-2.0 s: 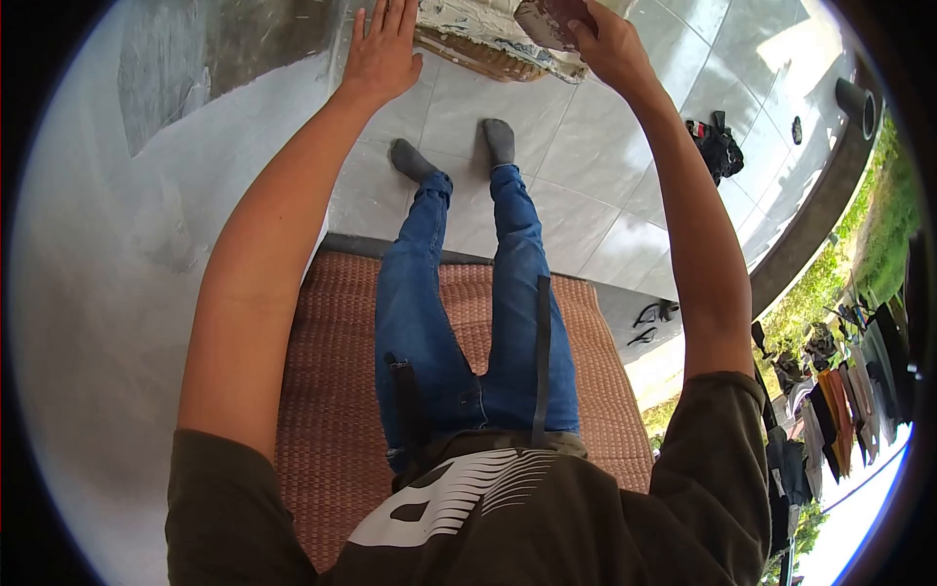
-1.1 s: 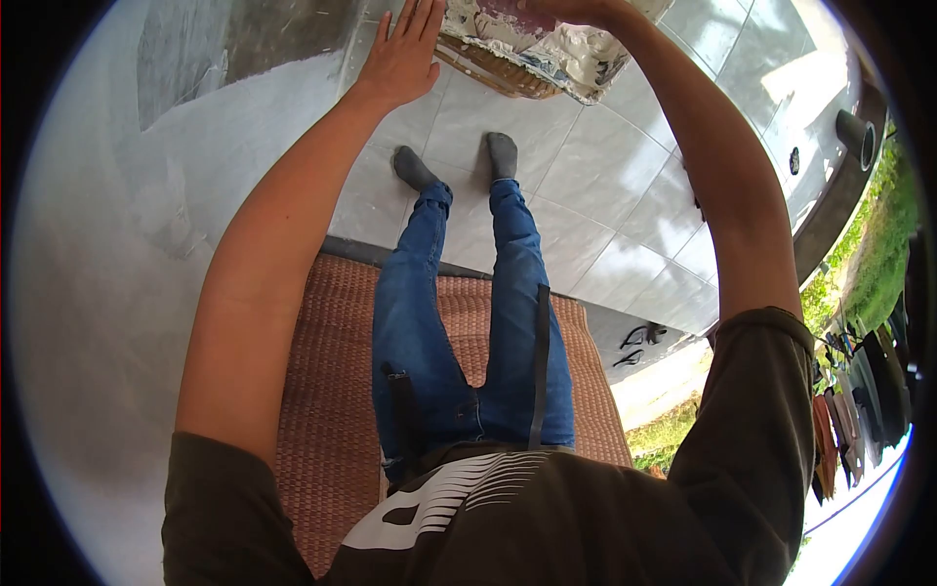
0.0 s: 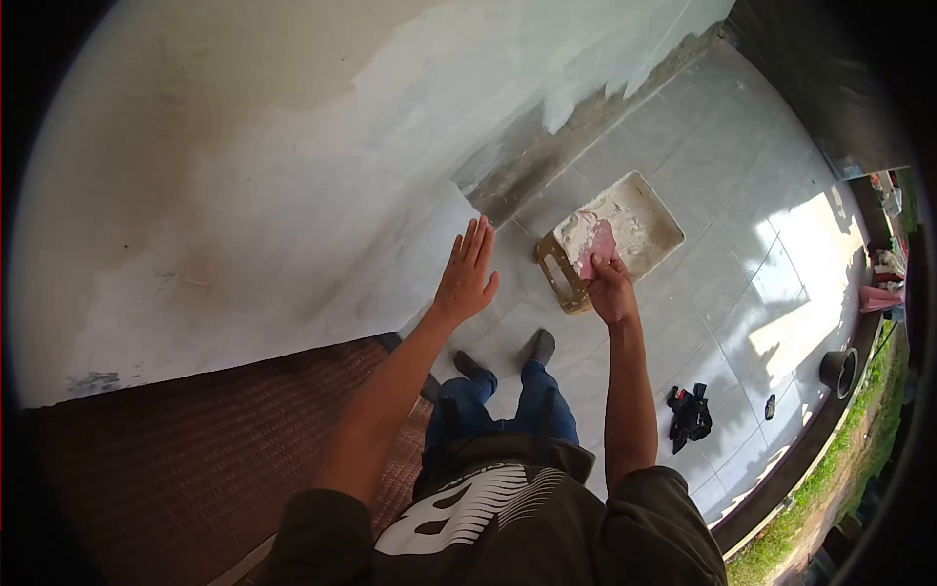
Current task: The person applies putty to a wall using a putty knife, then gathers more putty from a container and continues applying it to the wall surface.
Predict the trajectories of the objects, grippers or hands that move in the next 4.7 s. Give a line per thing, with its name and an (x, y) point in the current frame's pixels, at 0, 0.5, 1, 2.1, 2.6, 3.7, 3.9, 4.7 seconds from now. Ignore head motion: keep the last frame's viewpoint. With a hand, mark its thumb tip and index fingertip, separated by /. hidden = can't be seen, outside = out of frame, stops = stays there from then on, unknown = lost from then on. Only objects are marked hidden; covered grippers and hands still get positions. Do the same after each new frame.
pink plastic putty scraper: (591, 245) (495, 281) (432, 253) (343, 100) (359, 78) (325, 138) (282, 133) (257, 177)
left hand: (494, 272)/(488, 226) (380, 305)/(350, 263) (258, 284)/(224, 247) (250, 216)/(236, 178) (253, 217)/(239, 177) (227, 229)/(211, 188) (225, 230)/(208, 191) (217, 242)/(200, 196)
right hand: (596, 255)/(589, 236) (503, 303)/(500, 274) (426, 275)/(429, 253) (337, 147)/(338, 118) (366, 108)/(364, 78) (319, 164)/(322, 140) (299, 156)/(290, 125) (273, 205)/(264, 176)

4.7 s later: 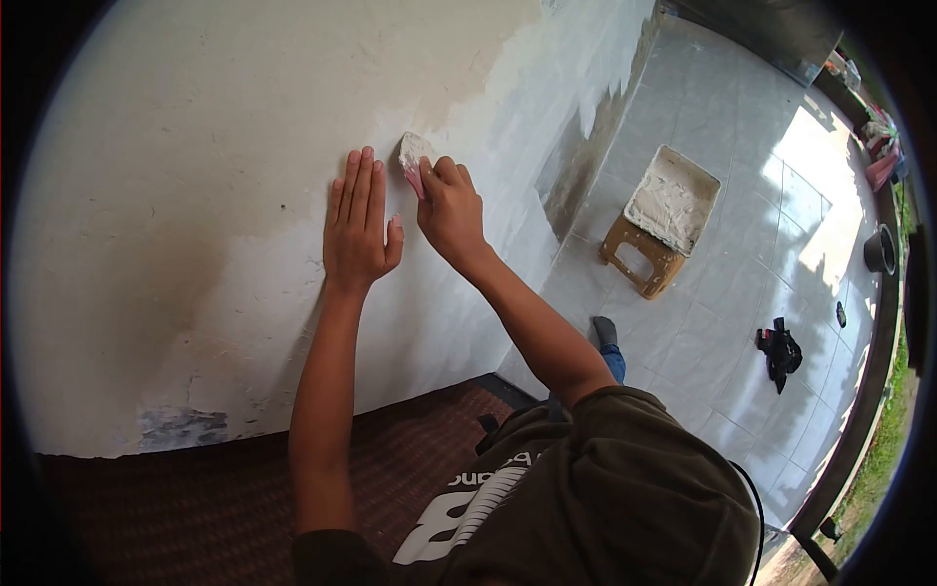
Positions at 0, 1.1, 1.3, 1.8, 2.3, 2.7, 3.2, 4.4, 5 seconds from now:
pink plastic putty scraper: (414, 161) (470, 102) (426, 125) (483, 125) (433, 166) (432, 138) (443, 106) (455, 96) (492, 105)
right hand: (431, 189)/(425, 157) (461, 130)/(462, 113) (433, 154)/(436, 123) (479, 143)/(474, 129) (438, 190)/(440, 164) (437, 167)/(441, 138) (440, 133)/(444, 105) (455, 120)/(453, 107) (484, 125)/(482, 127)

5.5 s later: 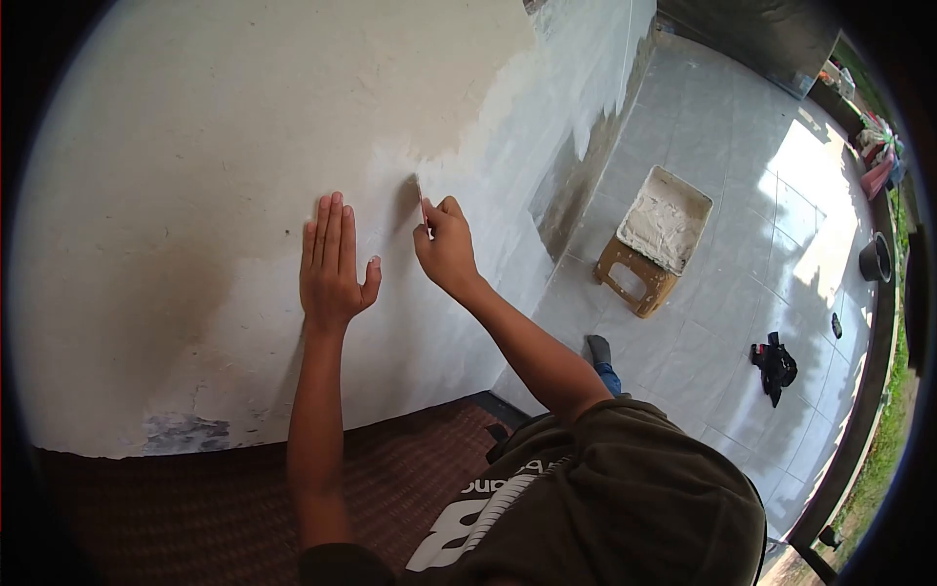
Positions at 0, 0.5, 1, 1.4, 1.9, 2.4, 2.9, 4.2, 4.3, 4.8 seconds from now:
pink plastic putty scraper: (422, 202) (412, 182) (438, 130) (469, 127) (444, 173) (444, 178) (462, 103) (443, 204) (474, 146) (431, 221)
right hand: (424, 223)/(426, 218) (418, 213)/(423, 183) (438, 165)/(442, 146) (458, 161)/(462, 146) (446, 196)/(449, 172) (446, 200)/(444, 169) (460, 137)/(475, 104) (453, 229)/(446, 195) (473, 177)/(476, 143) (444, 240)/(440, 204)

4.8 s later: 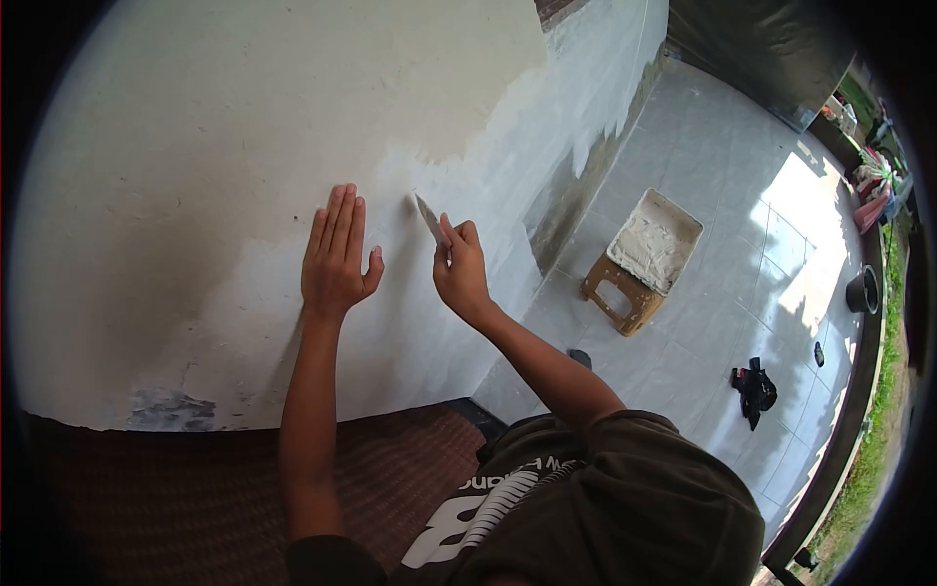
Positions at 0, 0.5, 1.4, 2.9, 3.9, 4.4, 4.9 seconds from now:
pink plastic putty scraper: (432, 223) (416, 206) (474, 129) (592, 255) (687, 225) (665, 261) (648, 262)
right hand: (443, 242)/(442, 207) (425, 238)/(424, 198) (465, 159)/(473, 118) (602, 266)/(592, 254) (694, 229)/(687, 225) (669, 262)/(670, 262) (653, 262)/(655, 259)

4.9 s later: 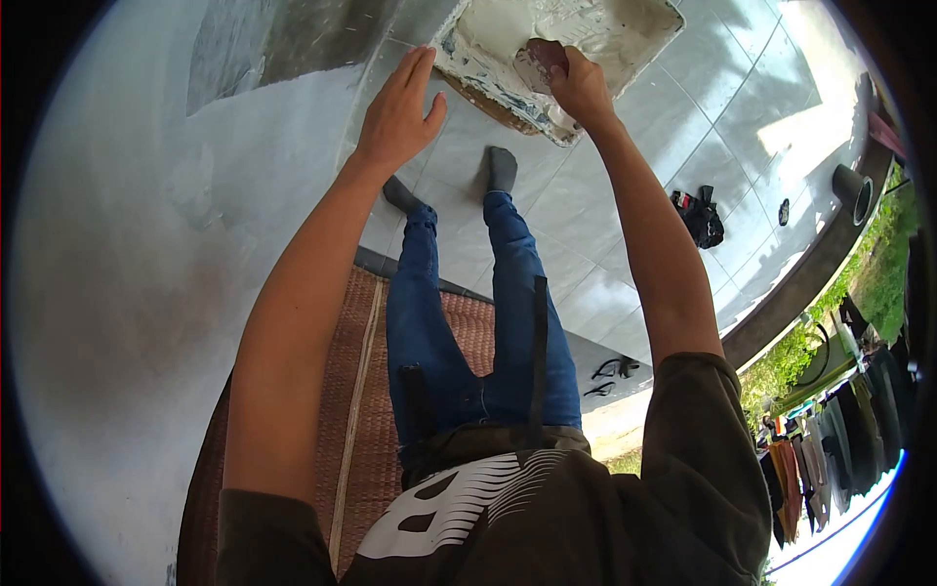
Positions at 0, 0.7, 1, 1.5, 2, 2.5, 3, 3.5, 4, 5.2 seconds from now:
pink plastic putty scraper: (542, 64) (518, 47) (513, 56) (484, 38) (461, 71) (137, 376) (154, 576) hidden hidden (79, 499)
left hand: (439, 91)/(431, 47) (451, 99)/(435, 54) (451, 105)/(435, 59) (448, 115)/(432, 67) (370, 143)/(350, 92) (154, 395)/(94, 379) (139, 531)/(114, 553) unknown
right hand: (553, 66)/(559, 58) (527, 56)/(532, 47) (522, 62)/(521, 50) (489, 45)/(476, 40) (479, 64)/(457, 53) (170, 415)/(125, 341) (179, 579)/(159, 571) unknown

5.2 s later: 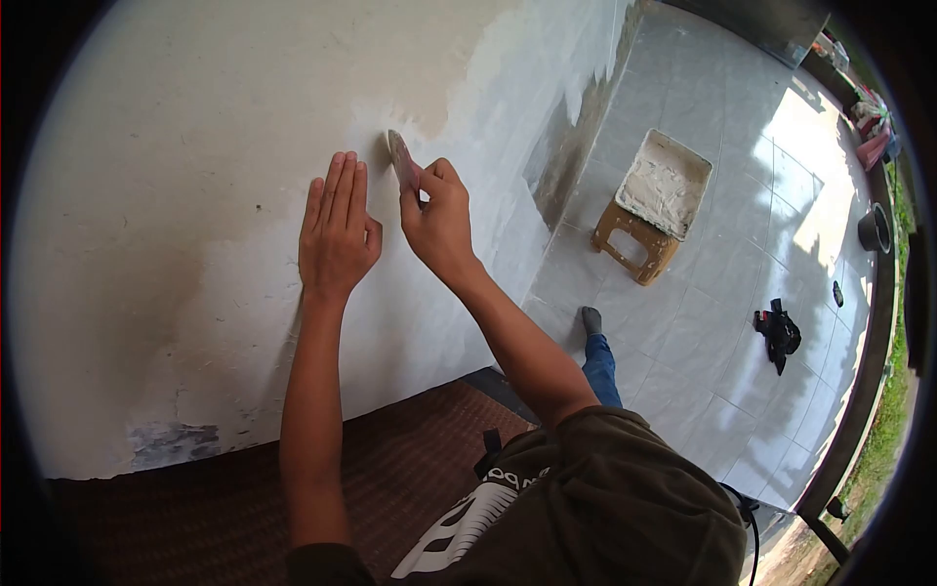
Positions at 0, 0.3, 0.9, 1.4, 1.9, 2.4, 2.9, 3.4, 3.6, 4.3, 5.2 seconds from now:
pink plastic putty scraper: (404, 164) (460, 118) (398, 180) (388, 181) (457, 134) (424, 129) (382, 168) (372, 190) (428, 158) (427, 152) (406, 156)
right hand: (410, 184)/(410, 176) (458, 137)/(455, 134) (407, 202)/(402, 170) (392, 211)/(392, 184) (455, 151)/(455, 154) (420, 154)/(424, 124) (390, 200)/(390, 167) (379, 220)/(376, 197) (426, 186)/(424, 179) (422, 183)/(427, 150) (411, 192)/(410, 156)

